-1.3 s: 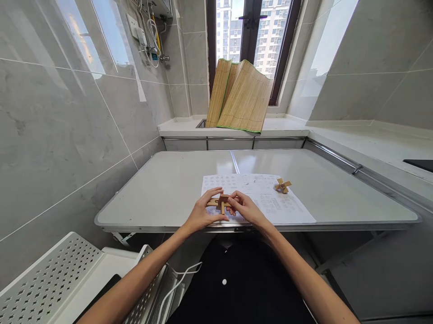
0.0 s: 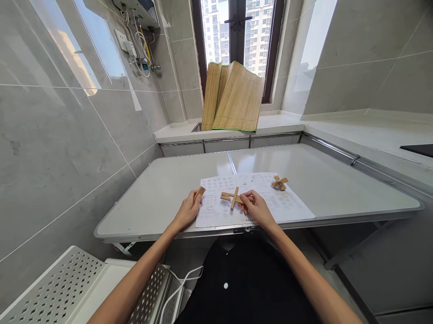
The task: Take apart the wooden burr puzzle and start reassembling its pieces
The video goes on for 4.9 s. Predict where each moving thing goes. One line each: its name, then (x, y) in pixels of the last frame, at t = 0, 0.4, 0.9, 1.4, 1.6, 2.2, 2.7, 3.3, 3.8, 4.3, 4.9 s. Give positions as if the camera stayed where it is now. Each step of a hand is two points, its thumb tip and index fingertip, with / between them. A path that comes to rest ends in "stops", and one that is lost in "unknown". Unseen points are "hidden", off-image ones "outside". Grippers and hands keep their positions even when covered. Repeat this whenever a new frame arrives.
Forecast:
flat notched wooden puzzle piece: (200, 193) (203, 192) (206, 186) stops
flat notched wooden puzzle piece: (231, 197) (230, 197) (228, 198) (230, 199) (231, 198) (243, 190) (244, 191) (242, 193) (244, 194) (241, 193) (223, 194)
flat slotted wooden puzzle piece: (234, 198) (234, 198) (232, 199) (232, 199) (234, 199) (247, 191) (252, 191) (251, 193) (254, 193) (253, 190) (242, 196)
left hand: (201, 195)/(203, 196) (204, 192)/(204, 193) (207, 184)/(204, 185) (227, 193)/(230, 200) (228, 192)/(230, 199) (241, 188)/(238, 193) (241, 189)/(239, 195) (240, 192)/(240, 199) (239, 191)/(240, 199) (235, 191)/(236, 199) (219, 194)/(220, 194)
right hand: (241, 195)/(242, 199) (241, 194)/(241, 199) (238, 195)/(240, 200) (239, 194)/(240, 200) (242, 191)/(237, 195) (257, 184)/(245, 194) (256, 185)/(250, 192) (255, 186)/(244, 191) (255, 187)/(246, 189) (254, 188)/(245, 186) (243, 194)/(238, 187)

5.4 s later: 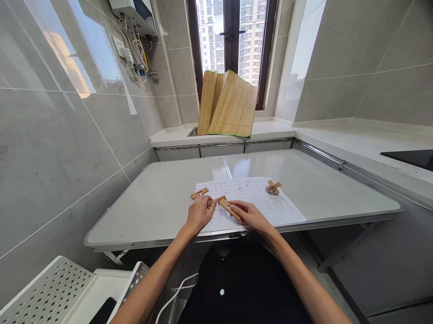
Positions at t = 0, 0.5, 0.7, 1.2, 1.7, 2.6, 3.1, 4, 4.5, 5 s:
flat notched wooden puzzle piece: (217, 200) (217, 201) (218, 200) (219, 200) (217, 201) (210, 195) (206, 191) (203, 192) stops
flat slotted wooden puzzle piece: (229, 210) (226, 209) (226, 209) (225, 209) (219, 206) (212, 199) (209, 195) (203, 196) stops
small wooden burr puzzle: (273, 187) (273, 187) (273, 187) (273, 187) (273, 187) (273, 187) (273, 187) (273, 187) (273, 186) (258, 185)
left hand: (215, 202)/(212, 205) (214, 202)/(212, 203) (214, 199)/(214, 200) (226, 215)/(226, 206) (218, 211)/(215, 207) (211, 203)/(207, 202) (205, 197)/(198, 190) (196, 210)/(192, 201) (193, 210)/(193, 203) (194, 210)/(196, 203)
right hand: (231, 207)/(225, 204) (231, 209)/(224, 206) (231, 209)/(225, 207) (231, 208)/(227, 205) (232, 207)/(231, 198) (231, 208)/(229, 204) (231, 208)/(229, 206) (246, 197)/(245, 194) (269, 189)/(270, 185) (257, 187)/(259, 191)

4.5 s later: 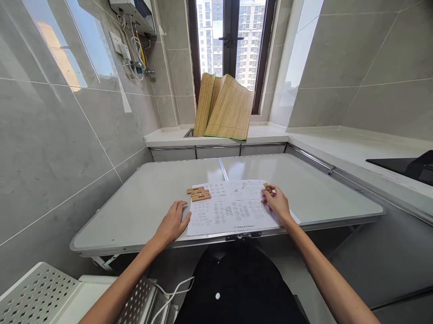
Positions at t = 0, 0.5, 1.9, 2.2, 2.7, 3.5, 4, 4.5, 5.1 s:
small wooden burr puzzle: (269, 189) (255, 188) (212, 205) (212, 206) stops
left hand: (190, 212)/(189, 205) (191, 212)/(193, 205) (218, 212)/(213, 198) (218, 215)/(214, 196) (218, 218)/(215, 198) (217, 219)/(215, 199) (217, 225)/(215, 206) (201, 215)/(200, 201) (209, 215)/(208, 214)
right hand: (265, 192)/(266, 188) (254, 190)/(256, 194) (215, 211)/(216, 209) (219, 210)/(216, 206) (220, 211)/(218, 205) (220, 214)/(217, 207) (220, 212)/(217, 206) (219, 211)/(217, 205) (218, 215)/(218, 209)

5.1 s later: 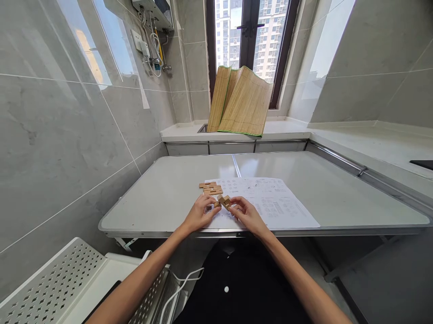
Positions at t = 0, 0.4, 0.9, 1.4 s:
small notched wooden bar: (219, 202) (201, 195) (201, 203) (204, 204)
left hand: (220, 208)/(219, 207) (204, 197)/(200, 200) (201, 205)/(196, 207) (209, 209)/(202, 209)
right hand: (229, 208)/(229, 203) (227, 208)/(230, 204) (224, 205)/(228, 203) (219, 205)/(219, 203)

